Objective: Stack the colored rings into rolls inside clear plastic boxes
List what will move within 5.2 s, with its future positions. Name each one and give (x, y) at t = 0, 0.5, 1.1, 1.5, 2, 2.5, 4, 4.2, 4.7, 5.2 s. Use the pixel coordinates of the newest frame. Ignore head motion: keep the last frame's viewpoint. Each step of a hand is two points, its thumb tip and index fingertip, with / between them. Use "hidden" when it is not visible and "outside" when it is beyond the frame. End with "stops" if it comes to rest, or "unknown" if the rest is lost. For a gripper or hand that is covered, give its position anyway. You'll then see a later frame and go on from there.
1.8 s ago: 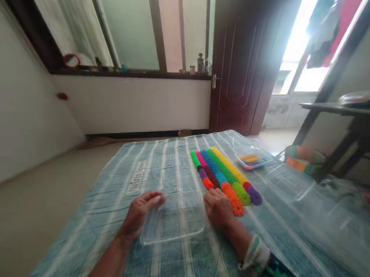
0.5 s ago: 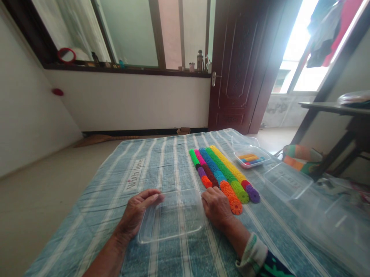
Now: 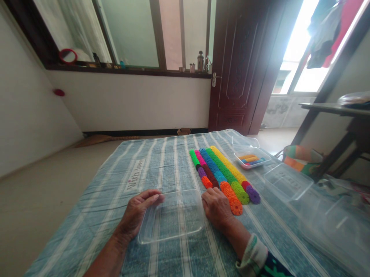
left hand: (161, 196)/(160, 194) (162, 196)/(160, 194) (162, 196)/(160, 194) (162, 196)/(160, 194) (162, 195)/(160, 194) (162, 196)/(160, 194) (195, 169)/(195, 158) (196, 169)/(195, 159) stops
right hand: (204, 198)/(205, 204) (204, 198)/(205, 204) (204, 198)/(205, 205) (204, 200)/(204, 206) (203, 202)/(203, 207) (202, 203)/(202, 208) (199, 203)/(198, 208) stops

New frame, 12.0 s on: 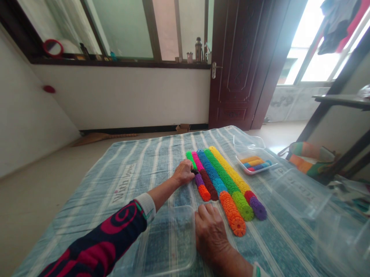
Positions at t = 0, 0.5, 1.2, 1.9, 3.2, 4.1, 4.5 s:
clear plastic box: (165, 239) (165, 239) (165, 239) (165, 239) (174, 239) (172, 233) (177, 252)
stack of black rings: (194, 171) (187, 168) (147, 243) (142, 272) (136, 276) outside outside
left hand: (191, 174)/(193, 172) (185, 172)/(185, 171) (146, 246)/(142, 247) (140, 275)/(137, 267) (125, 250)/(136, 228) (128, 215)/(134, 215) (140, 207)/(146, 208)
right hand: (197, 221)/(195, 226) (197, 221)/(195, 226) (176, 247)/(161, 237) (157, 260)/(148, 265) (153, 262)/(134, 266) (177, 201)/(173, 200) (165, 231)/(162, 231)

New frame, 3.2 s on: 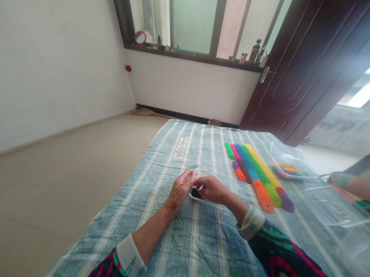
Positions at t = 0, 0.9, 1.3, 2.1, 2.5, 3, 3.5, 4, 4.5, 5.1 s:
clear plastic box: (213, 189) (210, 186) (212, 199) (213, 198) (214, 192) (214, 192) stops
left hand: (197, 175)/(196, 170) (194, 160)/(193, 163) (199, 159)/(200, 162) (204, 172)/(207, 165) (201, 171)/(205, 165) (201, 171)/(205, 166) (202, 169)/(204, 166) (203, 168)/(204, 165) (203, 166)/(204, 164) (203, 163)/(202, 164)
right hand: (203, 193)/(191, 190) (226, 163)/(222, 163) (218, 177)/(215, 176) (206, 199)/(203, 198) (204, 192)/(197, 188) (203, 195)/(197, 189) (202, 190)/(194, 191) (201, 188)/(196, 192) (206, 178)/(202, 179) (234, 153)/(231, 151)

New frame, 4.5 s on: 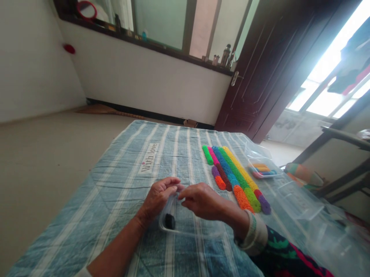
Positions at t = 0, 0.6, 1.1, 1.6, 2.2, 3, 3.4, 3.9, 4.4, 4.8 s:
stack of bright green rings: (210, 161) (210, 161) (209, 160) (205, 167) (197, 182) (179, 227) stops
right hand: (183, 202)/(177, 204) (213, 161)/(210, 159) (213, 162)/(211, 160) unknown

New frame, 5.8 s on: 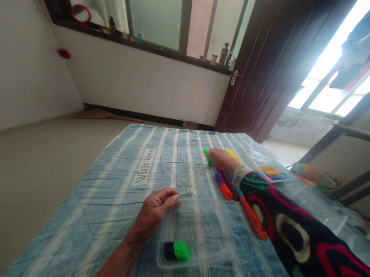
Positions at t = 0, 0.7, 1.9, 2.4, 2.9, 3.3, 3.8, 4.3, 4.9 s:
stack of bright green rings: (209, 162) (203, 187) (191, 251) stops
right hand: (214, 161)/(209, 160) (206, 190)/(204, 186) (200, 243)/(176, 238) (196, 246)/(184, 253) (198, 244)/(173, 254) (200, 241)/(175, 249) (215, 163)/(210, 161) (210, 161)/(208, 155) (211, 159)/(207, 157)

